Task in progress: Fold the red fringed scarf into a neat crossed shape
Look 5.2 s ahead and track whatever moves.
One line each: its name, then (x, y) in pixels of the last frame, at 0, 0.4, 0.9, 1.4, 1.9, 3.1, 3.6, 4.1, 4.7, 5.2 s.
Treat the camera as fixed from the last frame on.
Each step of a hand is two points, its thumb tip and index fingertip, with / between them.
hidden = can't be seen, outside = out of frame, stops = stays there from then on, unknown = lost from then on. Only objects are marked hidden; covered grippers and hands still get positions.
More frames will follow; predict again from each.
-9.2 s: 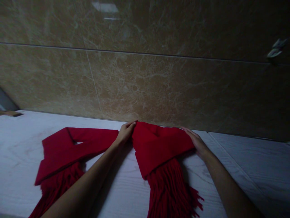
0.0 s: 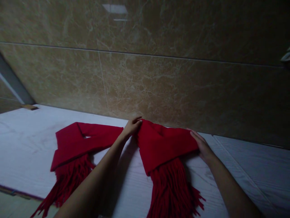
left hand: (144, 121)/(144, 119) (141, 120)/(141, 125) (140, 121)/(141, 126) (140, 121)/(141, 125) (140, 121)/(142, 124) (142, 122)/(142, 119) (142, 122)/(143, 120) stops

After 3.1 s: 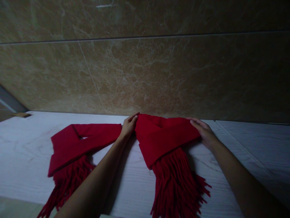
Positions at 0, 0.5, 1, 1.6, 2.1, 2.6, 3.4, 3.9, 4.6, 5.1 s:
left hand: (139, 116)/(140, 113) (139, 115)/(140, 114) (139, 116)/(140, 116) (139, 115)/(141, 115) (139, 116)/(140, 116) (139, 115)/(140, 112) (147, 120)/(149, 118) (153, 112)/(150, 116) (152, 117)/(149, 121) (152, 117)/(150, 122)
right hand: (189, 121)/(187, 119) (189, 119)/(186, 119) (187, 120)/(184, 120) (188, 120)/(184, 119) (188, 120)/(184, 119) (189, 119)/(185, 116) (180, 124)/(177, 121) (176, 116)/(174, 120) (172, 115)/(175, 122) (171, 117)/(171, 121)

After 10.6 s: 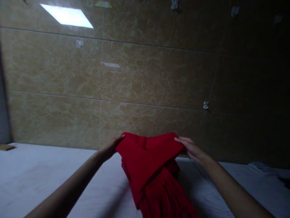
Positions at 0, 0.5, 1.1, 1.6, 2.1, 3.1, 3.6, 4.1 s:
red fringed scarf: (150, 165) (150, 175) (150, 175) (151, 174) (154, 176) (152, 177) stops
left hand: (128, 138)/(126, 143) (132, 145)/(131, 150) (135, 146)/(132, 148) (132, 152)/(133, 151) (143, 196)/(160, 183) (161, 210)/(169, 196) (150, 168)/(154, 164) (130, 150)/(130, 148)
right hand: (172, 140)/(172, 142) (172, 156)/(172, 157) (173, 157)/(174, 159) (178, 166)/(181, 172) (163, 183)/(161, 189) (169, 197)/(166, 190) (182, 181)/(179, 175) (171, 158)/(169, 155)

